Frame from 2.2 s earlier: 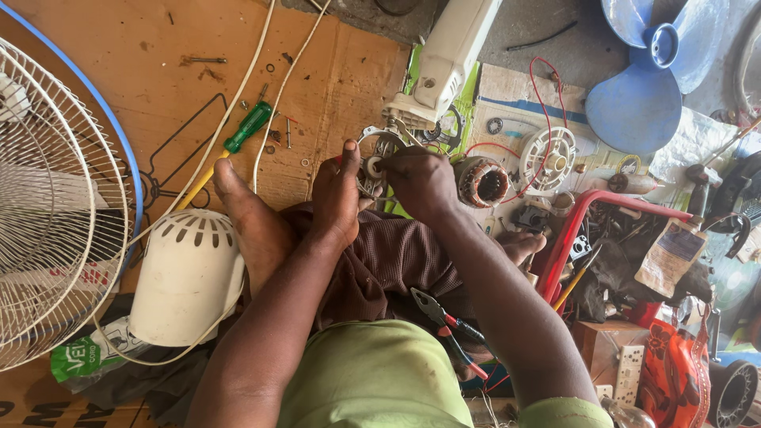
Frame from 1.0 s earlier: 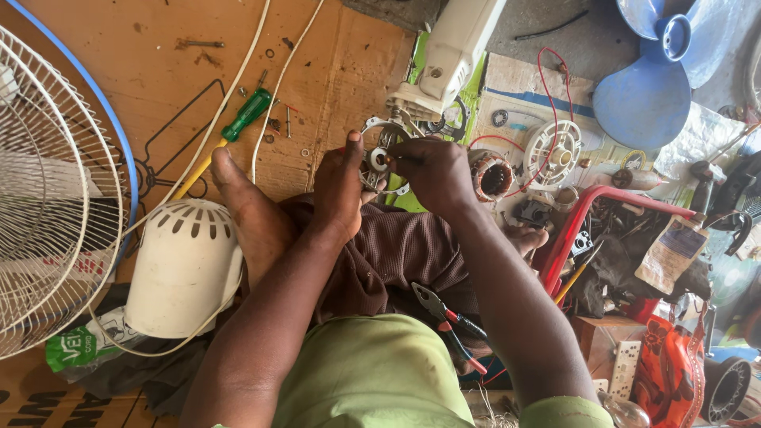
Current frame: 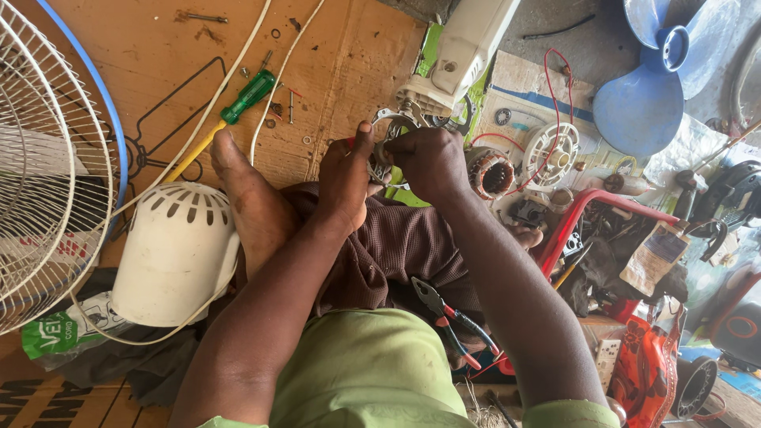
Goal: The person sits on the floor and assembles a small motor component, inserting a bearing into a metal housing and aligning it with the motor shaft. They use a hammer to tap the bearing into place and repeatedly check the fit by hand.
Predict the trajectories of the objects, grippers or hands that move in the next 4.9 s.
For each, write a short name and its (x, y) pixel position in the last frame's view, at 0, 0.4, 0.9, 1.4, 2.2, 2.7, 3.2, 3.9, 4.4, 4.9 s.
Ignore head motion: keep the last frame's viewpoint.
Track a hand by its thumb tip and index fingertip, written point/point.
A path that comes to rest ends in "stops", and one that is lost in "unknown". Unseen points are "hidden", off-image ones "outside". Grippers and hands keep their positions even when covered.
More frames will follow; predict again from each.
round metal motor end housing: (390, 143) (387, 142) (394, 148) (395, 151) (370, 155) (334, 159) (343, 137) stops
small dark metal retaining ring: (502, 115) (502, 115) (502, 115) (502, 115) (502, 115) (499, 129) (483, 147) (341, 205) (283, 179) outside
bearing with pale felt washer: (383, 152) (385, 152) (387, 152) (389, 154) (365, 159) (332, 161) (335, 152) (339, 137) stops
left hand: (371, 101)/(388, 139) (373, 97)/(384, 125) (371, 97)/(374, 109) (398, 130)/(380, 120) (362, 136)/(339, 118) (323, 141)/(294, 129) (345, 135)/(328, 107) (335, 200)/(327, 170) (267, 182)/(253, 157) (2, 238)/outside
right hand: (378, 145)/(370, 131) (370, 135)/(356, 127) (422, 115)/(435, 100) (386, 131)/(393, 114) (510, 101)/(517, 94) (497, 109)/(493, 105) (493, 145)/(484, 133) (405, 261)/(423, 229) (425, 324)/(416, 309) (390, 285)/(383, 282)

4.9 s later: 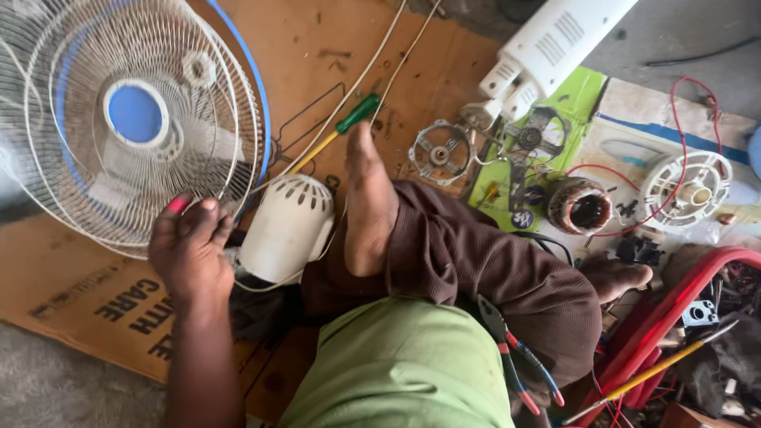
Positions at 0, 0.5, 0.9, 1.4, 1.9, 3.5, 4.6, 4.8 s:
small dark metal retaining ring: (207, 204) (316, 168) (385, 180) (477, 110) (593, 49) (683, 33) stops
hammer with dark handle: outside outside outside hidden hidden hidden (665, 100) (657, 96)
black electrical cable: (547, 239) (547, 239) (579, 305) (559, 304) (568, 288) stops
left hand: (209, 200)/(185, 188) (303, 176)/(290, 158) (364, 184)/(358, 160) (458, 113)/(454, 86) (590, 47)/(575, 21) outside outside outside
right hand: (477, 316)/(471, 312) (542, 372)/(532, 366) (617, 364)/(609, 354) (554, 368)/(548, 361) outside outside (646, 121)/(682, 89) (646, 120)/(678, 91)

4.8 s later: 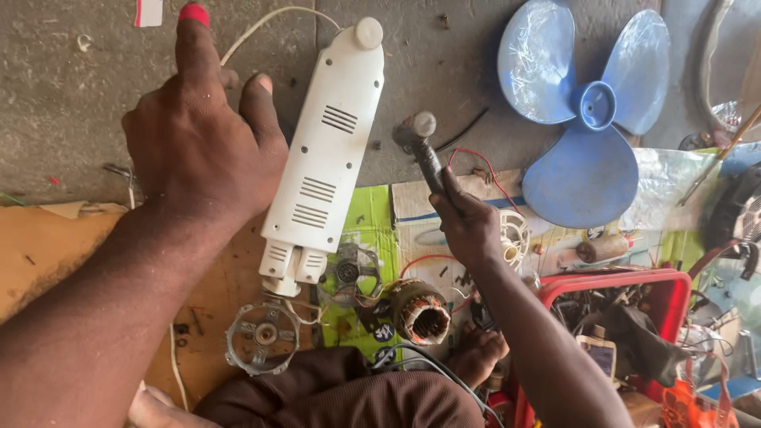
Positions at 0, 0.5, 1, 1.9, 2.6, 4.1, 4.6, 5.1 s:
round metal motor end housing: (264, 336) (264, 336) (264, 336) (264, 336) (264, 336) (264, 336) (270, 329) (318, 343)
small dark metal retaining ring: (402, 136) (402, 136) (402, 136) (402, 136) (402, 136) (400, 234) (394, 326) (346, 334)
hammer with dark handle: (430, 164) (454, 177) (447, 182) (435, 181) (545, 234) (623, 358) stops
bearing with pale felt washer: (265, 333) (265, 333) (265, 333) (265, 333) (265, 333) (265, 333) (293, 332) (321, 332)
left hand: (255, 85)/(189, 8) (247, 84)/(188, 10) (250, 78)/(198, 15) (242, 73)/(186, 8) (245, 73)/(194, 7) unknown
right hand: (431, 191)/(443, 158) (451, 206)/(467, 177) (438, 201)/(454, 169) (430, 205)/(447, 174) (546, 266)/(553, 242) (407, 239)/(411, 211) (407, 341)/(405, 298) (345, 336)/(353, 299)

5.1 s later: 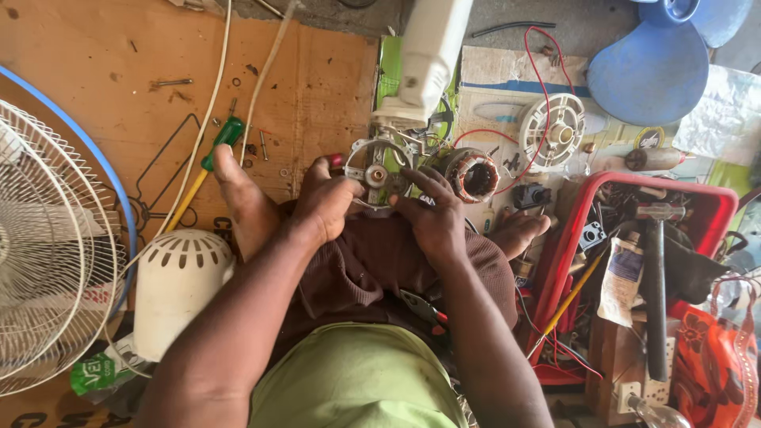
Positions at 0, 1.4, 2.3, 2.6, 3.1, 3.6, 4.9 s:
small dark metal retaining ring: (398, 184) (390, 181) (387, 184) (387, 184) (392, 180) (389, 181) (424, 171)
left hand: (370, 176)/(355, 136) (388, 169)/(362, 144) (385, 167)/(357, 149) (387, 165)/(364, 149) (388, 167)/(369, 157) (387, 168)/(369, 154) (379, 168)/(366, 156)
right hand: (391, 199)/(404, 167) (379, 190)/(389, 160) (375, 192)/(386, 164) (374, 191)/(386, 166) (380, 188)/(387, 161) (377, 190)/(388, 157) (424, 190)/(438, 163)

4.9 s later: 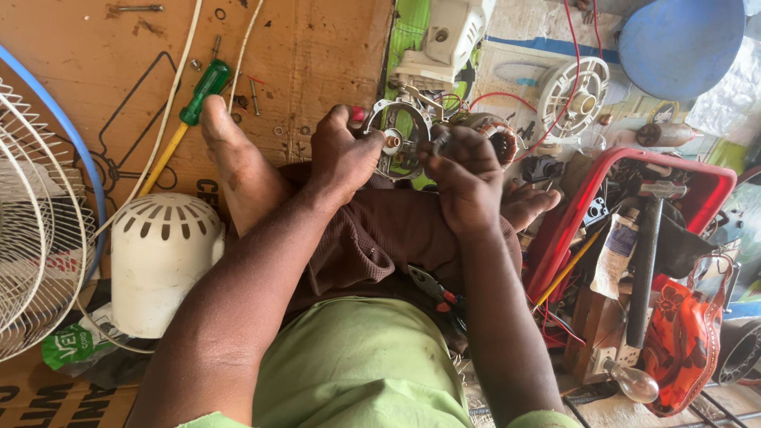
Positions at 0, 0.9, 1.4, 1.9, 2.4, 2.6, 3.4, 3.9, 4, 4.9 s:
round metal motor end housing: (396, 137) (392, 132) (394, 132) (390, 130) (388, 129) (381, 128) (358, 114) stops
small dark metal retaining ring: (441, 136) (405, 144) (404, 144) (412, 150) (406, 145) (399, 140) (404, 160) (393, 160) (393, 160) (389, 153)
bearing with pale felt washer: (391, 141) hidden hidden hidden hidden hidden (380, 154) (390, 160) stops
left hand: (385, 128)/(371, 113) (385, 128)/(369, 114) (386, 125)/(369, 110) (380, 125)/(363, 111) (388, 108)/(362, 112) (382, 96)/(357, 107) (382, 139)/(379, 118) (387, 144)/(378, 118) (391, 146)/(382, 122) (388, 150)/(381, 125)
right hand: (438, 156)/(454, 126) (383, 142)/(380, 118) (391, 131)/(381, 116) (382, 140)/(386, 119) (375, 136)/(380, 124) (376, 134)/(386, 123) (385, 179)/(394, 150) (407, 164)/(406, 144) (407, 165)/(405, 144) (405, 154)/(399, 135)

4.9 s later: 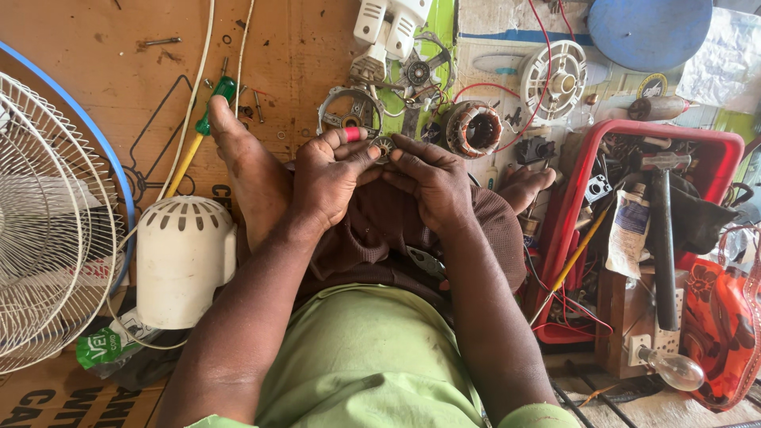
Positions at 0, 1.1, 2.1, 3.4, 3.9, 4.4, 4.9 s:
left hand: (380, 144)/(374, 125) (384, 147)/(380, 126) (382, 146)/(379, 125) (372, 139)/(365, 119) (365, 132)/(359, 118) (370, 135)/(358, 117) (376, 137)/(366, 120)
right hand: (397, 146)/(390, 132) (396, 151)/(391, 135) (394, 151)/(389, 143) (386, 141)/(371, 136) (389, 142)/(382, 142) (396, 141)/(384, 134) (395, 144)/(384, 130)

